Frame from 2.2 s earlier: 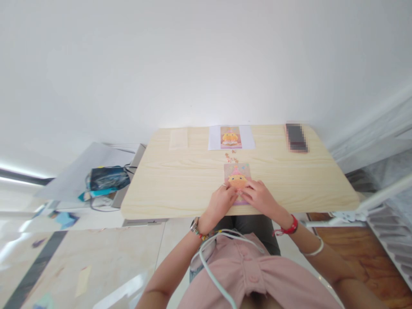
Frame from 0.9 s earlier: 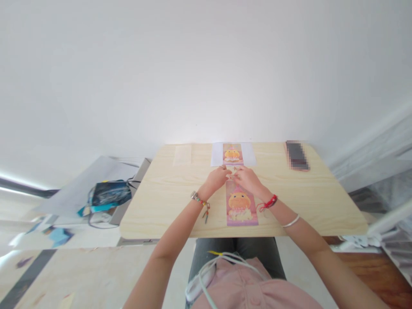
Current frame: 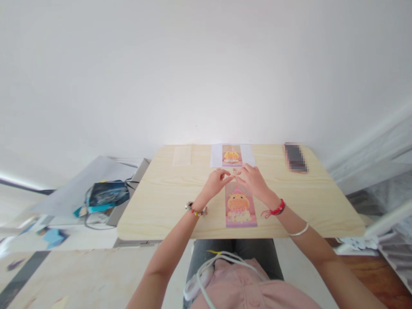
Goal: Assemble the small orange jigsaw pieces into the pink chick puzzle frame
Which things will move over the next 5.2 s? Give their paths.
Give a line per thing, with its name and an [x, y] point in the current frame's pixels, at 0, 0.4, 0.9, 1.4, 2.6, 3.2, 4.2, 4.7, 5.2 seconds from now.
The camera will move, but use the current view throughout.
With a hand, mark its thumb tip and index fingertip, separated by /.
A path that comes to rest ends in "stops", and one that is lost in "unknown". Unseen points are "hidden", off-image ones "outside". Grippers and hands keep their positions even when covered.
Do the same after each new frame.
small orange jigsaw piece: [233, 177] [236, 183] [239, 187] [244, 187] [246, 211] hidden hidden hidden hidden
left hand: [232, 177]/[230, 176] [236, 183]/[233, 190] [236, 188]/[236, 192] [241, 192]/[240, 186] [243, 213]/[241, 214] [244, 214]/[242, 217] [223, 178]/[222, 175] [228, 176]/[225, 176] [225, 174]/[224, 175]
right hand: [236, 177]/[238, 176] [242, 184]/[239, 179] [245, 190]/[243, 191] [249, 192]/[245, 191] [248, 213]/[249, 214] [250, 214]/[250, 215] [239, 176]/[236, 177] unknown

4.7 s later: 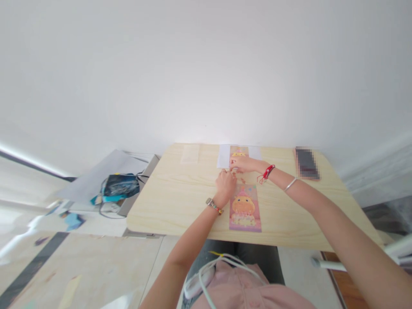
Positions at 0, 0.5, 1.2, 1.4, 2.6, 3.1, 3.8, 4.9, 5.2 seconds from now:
small orange jigsaw piece: [233, 171] [235, 177] [238, 187] [240, 191] hidden hidden hidden hidden hidden
left hand: [234, 178]/[231, 177] [231, 175]/[230, 176] [237, 193]/[235, 190] [238, 198]/[236, 196] [233, 200]/[235, 201] [235, 204]/[234, 203] [239, 225]/[238, 220] [249, 223]/[248, 220] [248, 222]/[248, 222]

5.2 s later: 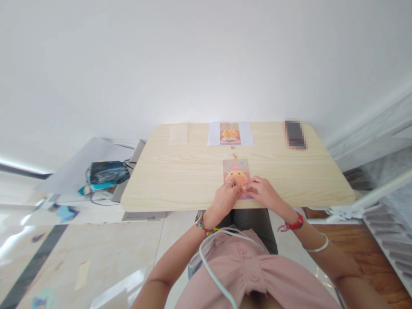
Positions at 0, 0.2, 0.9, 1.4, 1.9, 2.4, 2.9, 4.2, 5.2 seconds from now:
small orange jigsaw piece: [234, 155] [234, 155] [234, 155] [234, 155] [233, 154] [228, 171] [229, 187] hidden hidden
left hand: [241, 192]/[241, 193] [238, 193]/[241, 193] [241, 193]/[241, 192] [223, 157]/[227, 154] [229, 157]/[232, 154] [228, 175]/[229, 172] [231, 190]/[232, 186] [228, 195]/[232, 195] [227, 151]/[229, 148]
right hand: [246, 193]/[246, 193] [247, 192]/[246, 193] [250, 192]/[247, 193] [236, 156]/[239, 158] [234, 157]/[235, 156] [232, 175]/[234, 172] [236, 189]/[238, 189] [235, 194]/[235, 195] [233, 149]/[233, 149]

